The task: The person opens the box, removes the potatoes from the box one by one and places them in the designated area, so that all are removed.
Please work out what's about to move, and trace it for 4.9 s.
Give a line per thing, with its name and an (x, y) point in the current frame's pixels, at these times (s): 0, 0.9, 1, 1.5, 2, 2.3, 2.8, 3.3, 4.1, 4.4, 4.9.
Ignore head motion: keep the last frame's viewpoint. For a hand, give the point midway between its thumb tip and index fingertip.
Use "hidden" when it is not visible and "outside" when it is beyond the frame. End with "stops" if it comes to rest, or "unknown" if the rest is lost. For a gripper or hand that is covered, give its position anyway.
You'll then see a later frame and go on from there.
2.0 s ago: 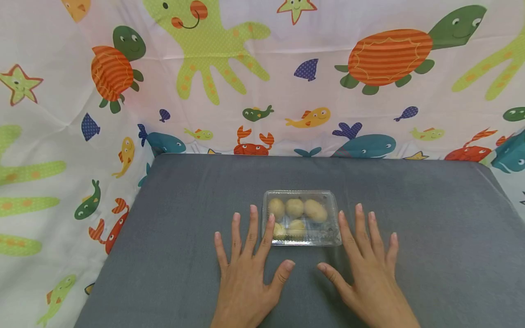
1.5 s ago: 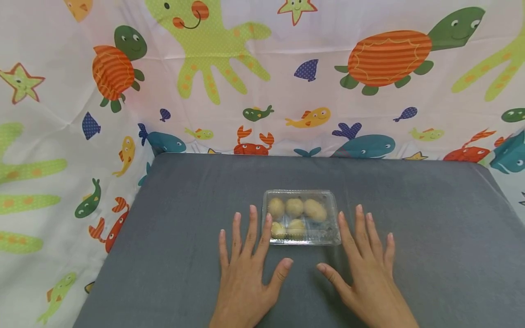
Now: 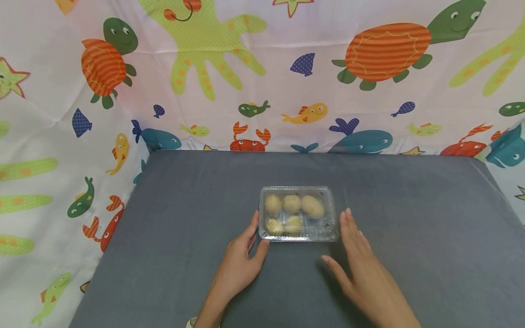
right hand: (331, 235) (321, 224) (320, 223) (321, 223) (322, 222) (322, 221) (323, 219) (323, 218) (329, 201) (333, 193) (334, 182)

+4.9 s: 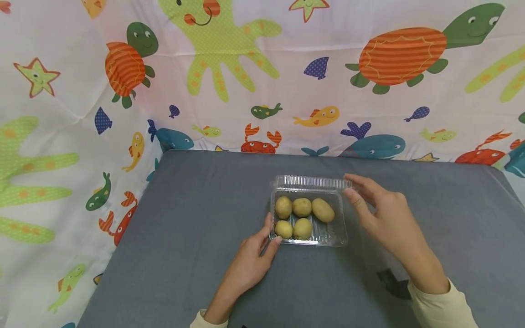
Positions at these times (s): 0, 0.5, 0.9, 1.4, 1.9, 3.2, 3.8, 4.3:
right hand: (346, 184) (349, 176) (348, 171) (345, 167) (341, 168) (336, 178) stops

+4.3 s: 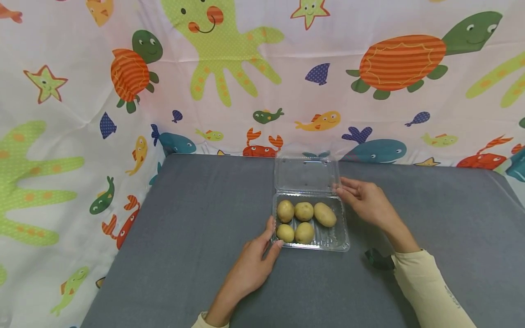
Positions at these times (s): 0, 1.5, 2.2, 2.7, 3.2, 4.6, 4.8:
right hand: (338, 183) (337, 193) (324, 213) (322, 215) stops

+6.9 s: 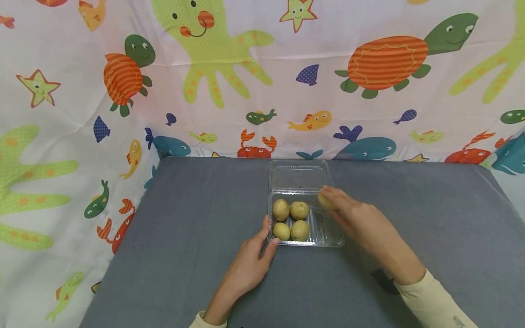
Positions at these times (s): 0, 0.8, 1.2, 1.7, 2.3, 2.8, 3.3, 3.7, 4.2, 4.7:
large oval potato: (329, 200) (344, 193) (350, 195) (353, 197) (352, 200) (353, 202) (353, 202) (353, 203) stops
right hand: (327, 203) (343, 196) (349, 196) (351, 199) (350, 201) (350, 201) (351, 203) stops

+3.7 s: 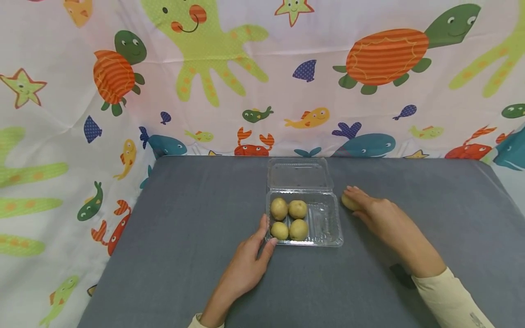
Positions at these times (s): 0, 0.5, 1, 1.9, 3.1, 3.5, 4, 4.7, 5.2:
right hand: (350, 202) (349, 205) (350, 205) (339, 206) (309, 225) (306, 229) (304, 231) (302, 228) (300, 229)

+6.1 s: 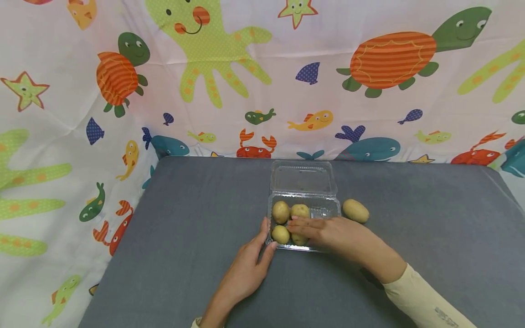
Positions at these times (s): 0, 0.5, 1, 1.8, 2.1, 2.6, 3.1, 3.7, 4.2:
small round potato: (299, 235) (303, 230) (309, 227) (324, 216) (333, 212) (346, 208) (356, 209) (364, 210) (372, 211)
right hand: (301, 233) (304, 231) (309, 227) (322, 217) (333, 214) (344, 208) (356, 209) (366, 209) (373, 209)

